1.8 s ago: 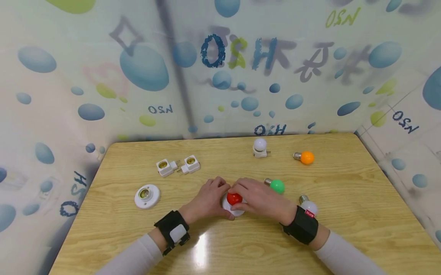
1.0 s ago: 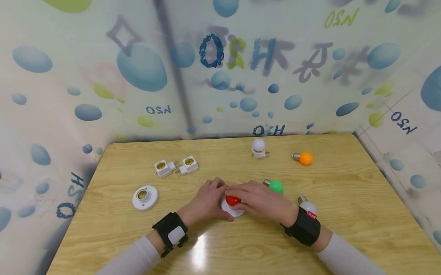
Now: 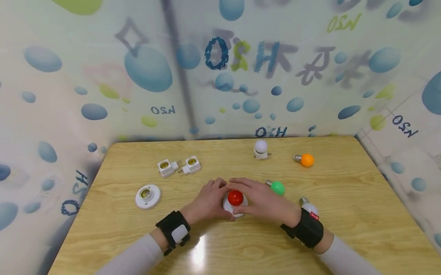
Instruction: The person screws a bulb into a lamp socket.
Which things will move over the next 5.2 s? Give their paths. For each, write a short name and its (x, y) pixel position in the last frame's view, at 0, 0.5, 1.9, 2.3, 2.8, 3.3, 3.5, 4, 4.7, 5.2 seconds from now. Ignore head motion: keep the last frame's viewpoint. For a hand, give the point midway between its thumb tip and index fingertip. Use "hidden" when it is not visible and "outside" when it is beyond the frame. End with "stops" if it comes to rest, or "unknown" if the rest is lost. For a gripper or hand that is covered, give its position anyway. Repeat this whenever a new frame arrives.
red light bulb: (235, 198) (235, 199) (236, 200) (236, 199) (236, 196) (243, 169) (242, 157) (237, 147) stops
round white lamp socket: (235, 207) (235, 208) (236, 208) (236, 208) (236, 205) (239, 180) (239, 168) (236, 157) stops
left hand: (231, 203) (232, 204) (232, 204) (232, 205) (231, 203) (215, 188) (206, 181) (196, 180) unknown
right hand: (227, 200) (230, 201) (231, 201) (230, 202) (230, 198) (239, 171) (239, 159) (232, 148) (232, 149) (245, 147)

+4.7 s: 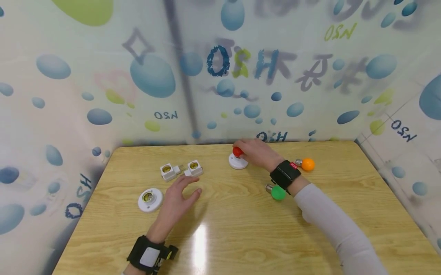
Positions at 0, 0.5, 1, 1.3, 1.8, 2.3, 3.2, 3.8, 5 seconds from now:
square white plug-in socket: (194, 169) (194, 169) (194, 169) (194, 169) (195, 167) (201, 169) (231, 201) (234, 205) (233, 206)
right hand: (233, 152) (246, 151) (262, 170) (266, 174) (270, 178) (272, 179) (272, 179) (273, 179) (269, 189)

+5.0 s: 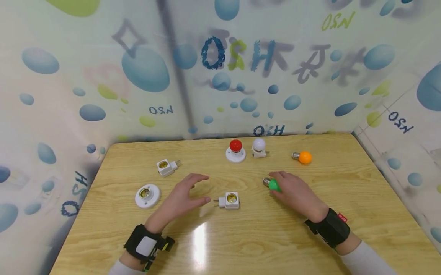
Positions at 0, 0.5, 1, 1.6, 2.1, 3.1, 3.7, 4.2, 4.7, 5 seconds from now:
green light bulb: (274, 185) (276, 179) (272, 177) (250, 184) (239, 192) stops
left hand: (206, 188) (220, 196) (226, 201) (231, 200) stops
right hand: (266, 184) (270, 179) (264, 179) (243, 187) (233, 193) (230, 200) (227, 198) (231, 198) (228, 193) (231, 195)

